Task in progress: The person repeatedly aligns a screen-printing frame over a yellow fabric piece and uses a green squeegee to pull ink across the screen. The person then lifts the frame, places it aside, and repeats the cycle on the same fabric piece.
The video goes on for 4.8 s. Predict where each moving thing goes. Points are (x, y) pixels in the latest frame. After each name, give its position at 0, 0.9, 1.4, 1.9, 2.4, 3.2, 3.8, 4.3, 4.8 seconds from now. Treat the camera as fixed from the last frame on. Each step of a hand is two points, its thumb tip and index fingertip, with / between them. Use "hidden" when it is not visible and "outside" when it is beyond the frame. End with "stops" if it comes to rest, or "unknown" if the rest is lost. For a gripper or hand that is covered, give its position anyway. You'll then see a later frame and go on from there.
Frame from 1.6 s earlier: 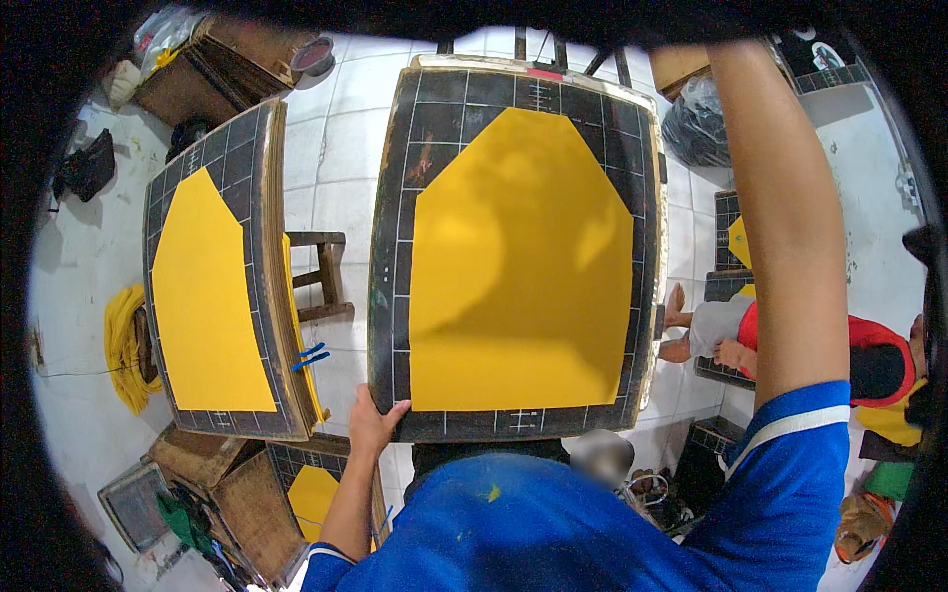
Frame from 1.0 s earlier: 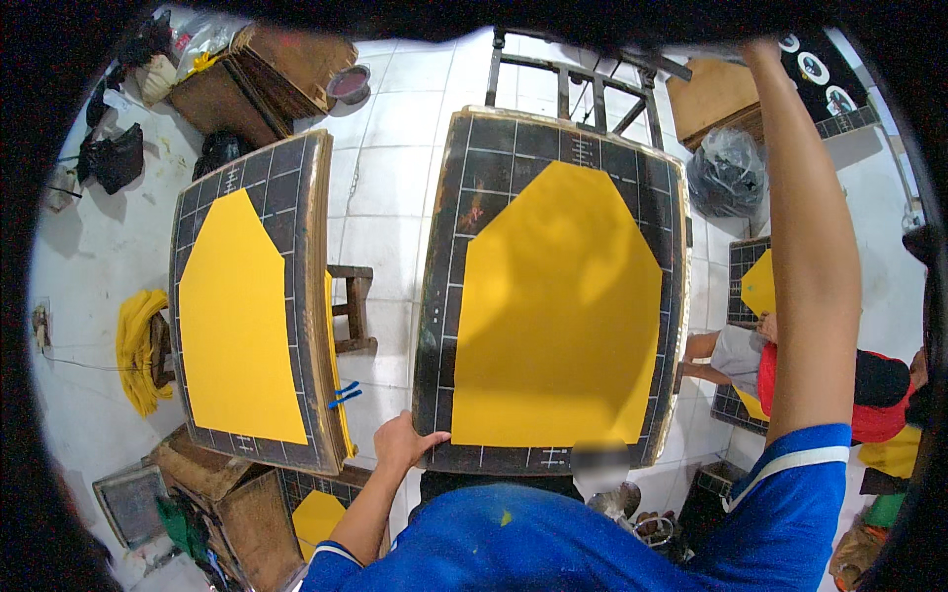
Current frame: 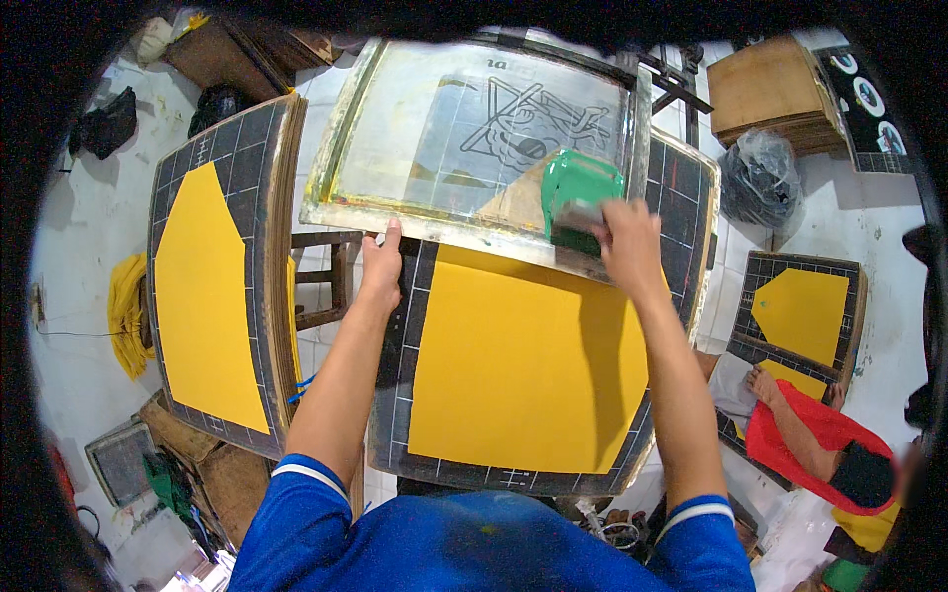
screen-printing frame: (481, 151) (478, 154) (484, 147) (481, 141) (604, 6) outside (690, 7) hidden hidden
squeegee: (585, 218) (593, 154) (592, 220) (585, 209) (769, 54) hidden outside hidden hidden
grid board with yellow fabric: (203, 300) (203, 300) (203, 300) (203, 300) (203, 300) (199, 313) (350, 329) (432, 307) (539, 322)
left hand: (393, 220)/(386, 233) (395, 218)/(398, 232) (387, 219)/(393, 226) (384, 220)/(394, 228) (357, 106)/(325, 65) (279, 385)/(276, 370) (273, 420)/(254, 420) (303, 436)/(302, 442) (403, 440)/(370, 423)
right hand: (603, 223)/(603, 207) (616, 174)/(610, 152) (611, 237)/(608, 216) (610, 231)/(601, 204) (744, 36)/(779, 35) unknown

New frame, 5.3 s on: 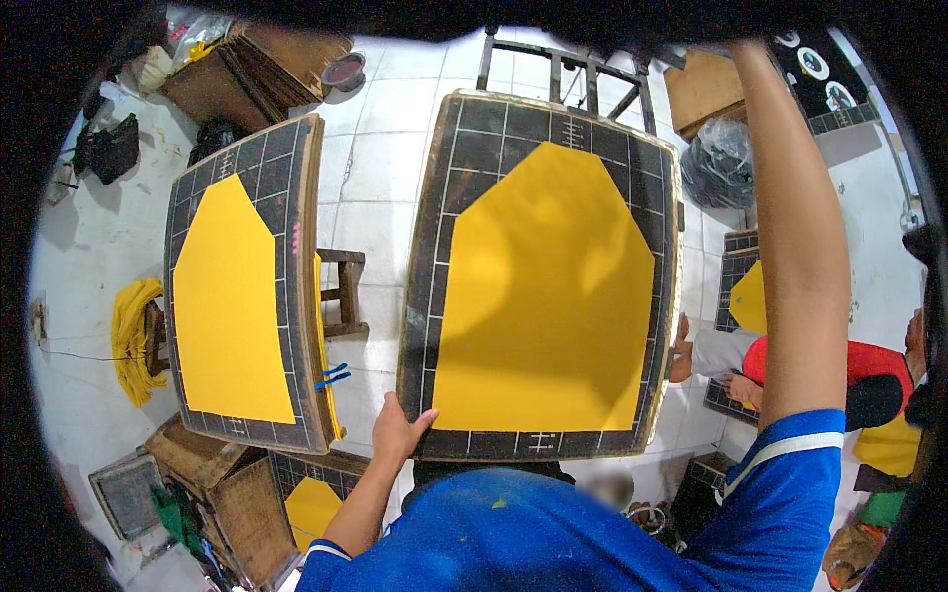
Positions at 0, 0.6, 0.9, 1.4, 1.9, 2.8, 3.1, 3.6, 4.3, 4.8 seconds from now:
screen-printing frame: hidden (467, 81) (481, 143) (480, 148) (480, 151) (480, 145) (482, 137) (578, 0) outside (629, 22)
squeegee: hidden (631, 109) (572, 184) (571, 144) (571, 160) (574, 141) (572, 221) outside outside outside
grid board with yellow fabric: (230, 300) (230, 300) (230, 300) (230, 300) (230, 300) (230, 300) (230, 300) (230, 300) (229, 305) (387, 318)
left hand: (434, 413)/(399, 403) (386, 148)/(379, 148) (405, 205)/(401, 219) (412, 208)/(401, 223) (413, 209)/(408, 221) (405, 211)/(407, 218) (402, 206)/(405, 213) (397, 174)/(390, 155) (318, 366)/(311, 359) (362, 388)/(336, 381)
right hand: outside (613, 112)/(648, 102) (588, 195)/(584, 179) (583, 154)/(577, 136) (591, 170)/(585, 154) (590, 161)/(583, 149) (596, 232)/(586, 209) outside outside outside

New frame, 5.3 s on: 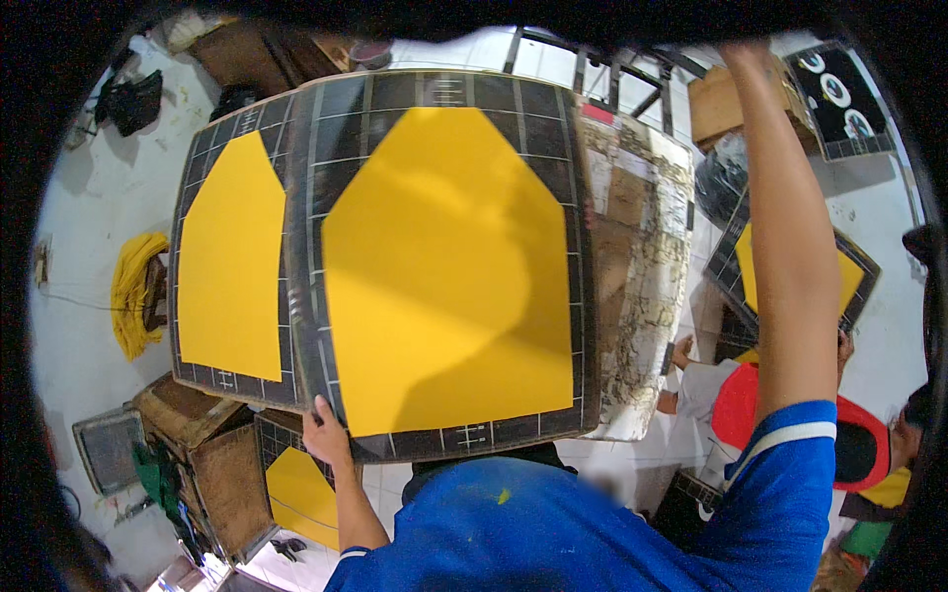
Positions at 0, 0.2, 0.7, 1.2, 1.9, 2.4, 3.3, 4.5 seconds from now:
screen-printing frame: hidden hidden hidden (657, 30) (501, 125) (498, 129) (501, 128) outside
squeegee: hidden hidden hidden hidden (583, 177) (589, 132) (581, 186) (718, 15)
grid board with yellow fabric: (447, 271) (522, 284) (547, 283) (552, 271) (543, 273) stops
left hand: (321, 396)/(317, 410) (383, 372)/(362, 373) (419, 391)/(390, 382) (419, 360)/(384, 356) (417, 180)/(412, 195) (422, 177)/(421, 197) (421, 180)/(423, 195) (459, 59)/(444, 38)
right hand: outside outside outside outside (597, 189)/(598, 177) (600, 141)/(598, 127) (601, 194)/(596, 180) (703, 7)/(727, 5)

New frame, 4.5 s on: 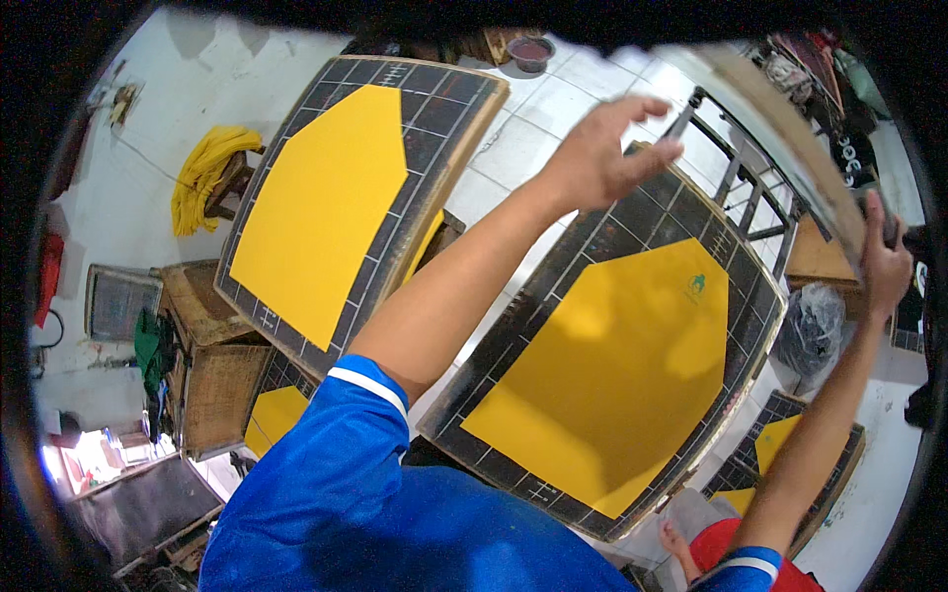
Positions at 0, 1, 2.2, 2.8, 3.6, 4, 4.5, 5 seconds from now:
screen-printing frame: (778, 133) (794, 131) hidden hidden (651, 194) (642, 209) (632, 212) (635, 213)
squeegee: (877, 215) (895, 194) hidden hidden (711, 292) (683, 305) (704, 264) (701, 269)
grid board with yellow fabric: (321, 212) (334, 208) (596, 367) (616, 365) stops
left hand: (662, 161)/(651, 121) (418, 323)/(409, 307) (442, 395)/(417, 375) (461, 415)/(439, 387) (552, 198)/(543, 211) (554, 230)/(534, 234) stops
right hand: (870, 203)/(887, 206) (879, 167)/(892, 184) (867, 172)/(880, 201) (880, 159)/(889, 191) (712, 304)/(726, 290) (695, 317)/(699, 299) (715, 286)/(717, 269) (711, 293)/(715, 277)

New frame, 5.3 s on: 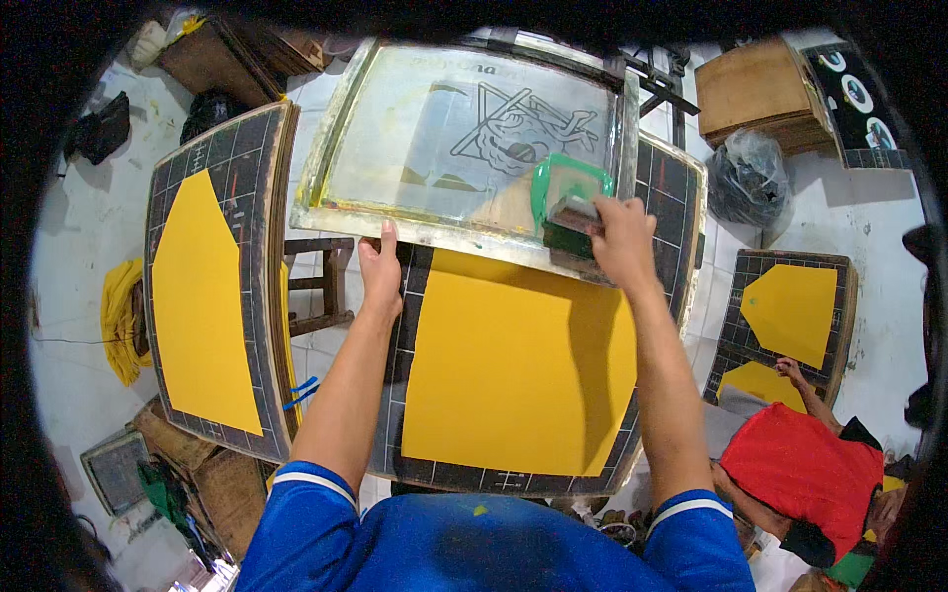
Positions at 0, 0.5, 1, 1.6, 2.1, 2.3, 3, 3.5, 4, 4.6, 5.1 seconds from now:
screen-printing frame: (471, 151) (467, 150) (433, 84) outside outside (671, 7) hidden hidden hidden outside (473, 150)
squeegee: (576, 213) (583, 166) (691, 140) outside outside outside hidden hidden hidden (763, 34) (574, 210)
grid board with yellow fabric: (200, 303) (200, 303) (200, 303) (201, 318) (238, 314) (331, 342) (466, 319) (530, 329) stops
left hand: (388, 221)/(388, 228) (385, 223)/(384, 223) (339, 129)/(343, 112) (289, 391)/(268, 361) (374, 373)/(359, 365) (414, 400)/(401, 366) (328, 422)/(317, 429) (396, 441)/(364, 423) (401, 432)/(366, 417) (397, 298)/(354, 226) (378, 217)/(376, 232)
right hand: (597, 233)/(591, 211) (602, 187)/(592, 161) (647, 132)/(711, 120) unknown

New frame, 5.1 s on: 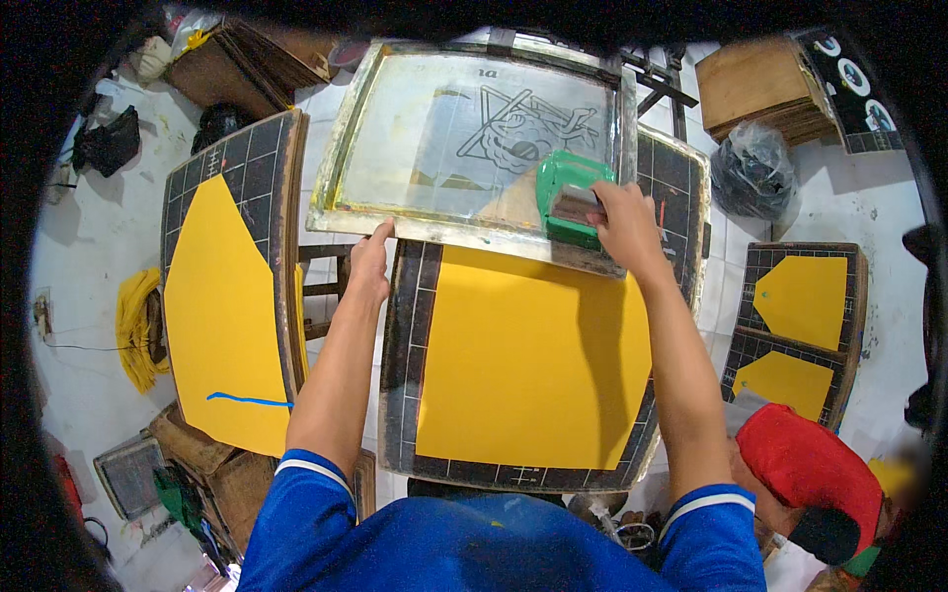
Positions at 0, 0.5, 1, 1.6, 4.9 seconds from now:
squeegee: (578, 204) (584, 144) (587, 146) (582, 220) hidden
grid board with yellow fabric and blue strap: (222, 314) (222, 314) (222, 314) (222, 314) (461, 321)
left hand: (388, 219)/(386, 234) (399, 221)/(397, 233) (404, 223)/(398, 235) (397, 223)/(400, 227) (316, 448)/(321, 461)
right hand: (595, 221)/(594, 196) (601, 154)/(595, 134) (606, 167)/(598, 143) (605, 225)/(600, 204) outside

